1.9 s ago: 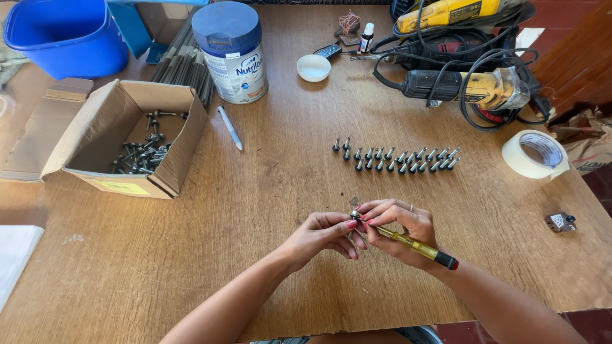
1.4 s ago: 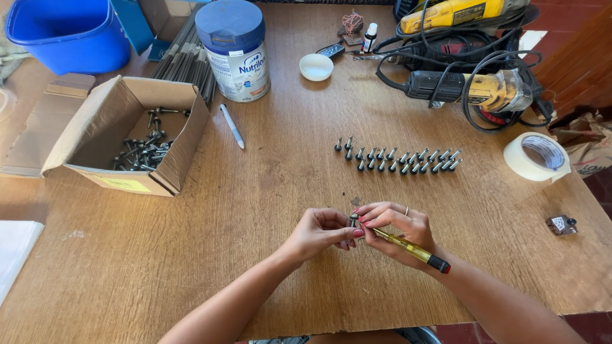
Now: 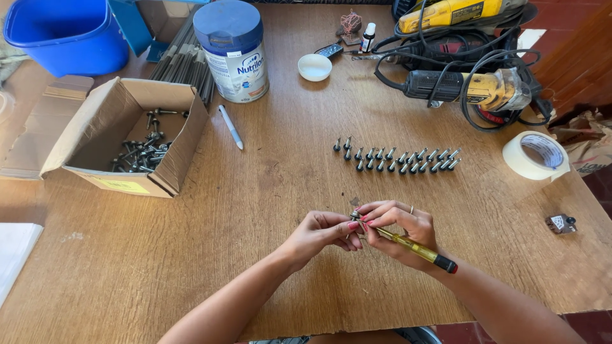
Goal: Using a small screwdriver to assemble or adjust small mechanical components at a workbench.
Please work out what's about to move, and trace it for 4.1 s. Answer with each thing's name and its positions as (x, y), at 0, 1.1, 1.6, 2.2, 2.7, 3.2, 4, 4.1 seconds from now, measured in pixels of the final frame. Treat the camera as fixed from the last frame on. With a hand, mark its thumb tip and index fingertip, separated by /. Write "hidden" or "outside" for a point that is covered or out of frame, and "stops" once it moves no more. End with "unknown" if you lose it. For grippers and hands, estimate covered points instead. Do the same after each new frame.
yellow screwdriver with black and red cap: (411, 246) (410, 246) (415, 245) (411, 234) (392, 261) stops
metal screw with black washer: (353, 222) (355, 223) (355, 222) (353, 226) (282, 166) hidden hidden hidden
metal screw with black washer: (338, 145) (338, 145) (338, 145) (338, 145) (338, 145) (338, 145) (333, 150) (328, 154)
left hand: (357, 224)/(362, 230) (359, 229)/(363, 228) (352, 224)/(362, 231) (350, 228)/(359, 238) (286, 174)/(293, 166) (163, 131)/(166, 128) (332, 148)/(332, 152) (327, 152)/(328, 155)
right hand: (362, 225)/(369, 229) (361, 226)/(368, 230) (364, 224)/(371, 228) (367, 214)/(374, 217) (348, 243)/(353, 244) stops

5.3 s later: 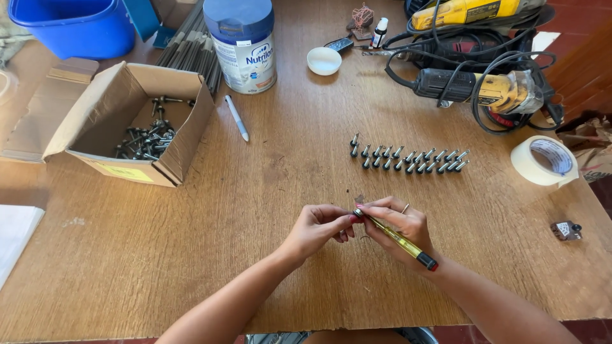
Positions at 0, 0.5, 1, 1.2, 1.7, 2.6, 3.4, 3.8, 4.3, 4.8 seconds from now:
yellow screwdriver with black and red cap: (401, 242) (409, 251) (408, 253) (408, 253) stops
right hand: (362, 217)/(359, 212) (364, 225)/(371, 223) (365, 227)/(373, 228) stops

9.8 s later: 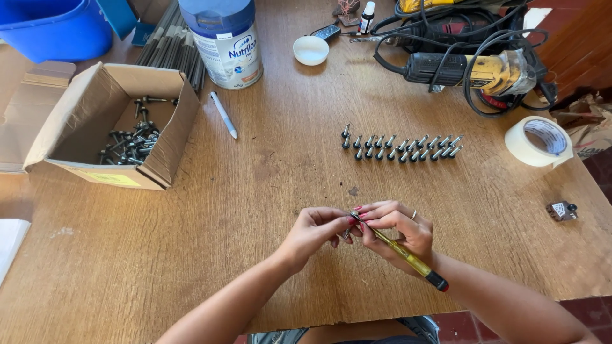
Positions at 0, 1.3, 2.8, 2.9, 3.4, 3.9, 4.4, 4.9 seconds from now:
yellow screwdriver with black and red cap: (404, 254) (402, 253) (402, 252) (403, 253) (406, 253) (402, 251) (406, 242) (406, 238)

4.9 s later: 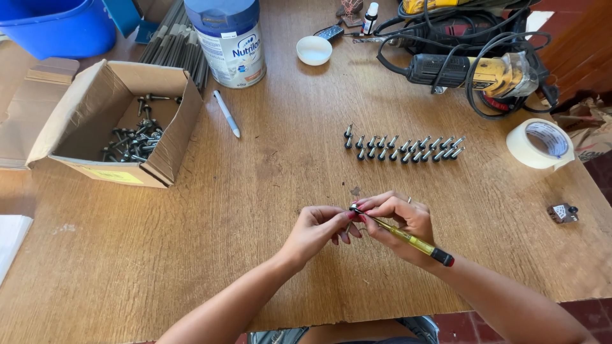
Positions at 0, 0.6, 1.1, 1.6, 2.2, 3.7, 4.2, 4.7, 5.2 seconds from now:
left hand: (352, 214)/(360, 218) (357, 218)/(365, 224) (357, 223)/(357, 227) (358, 216)/(364, 228) (360, 222)/(361, 228) (361, 225)/(357, 228) (361, 220)/(364, 226) (362, 222)/(365, 229) (363, 227)/(359, 231)

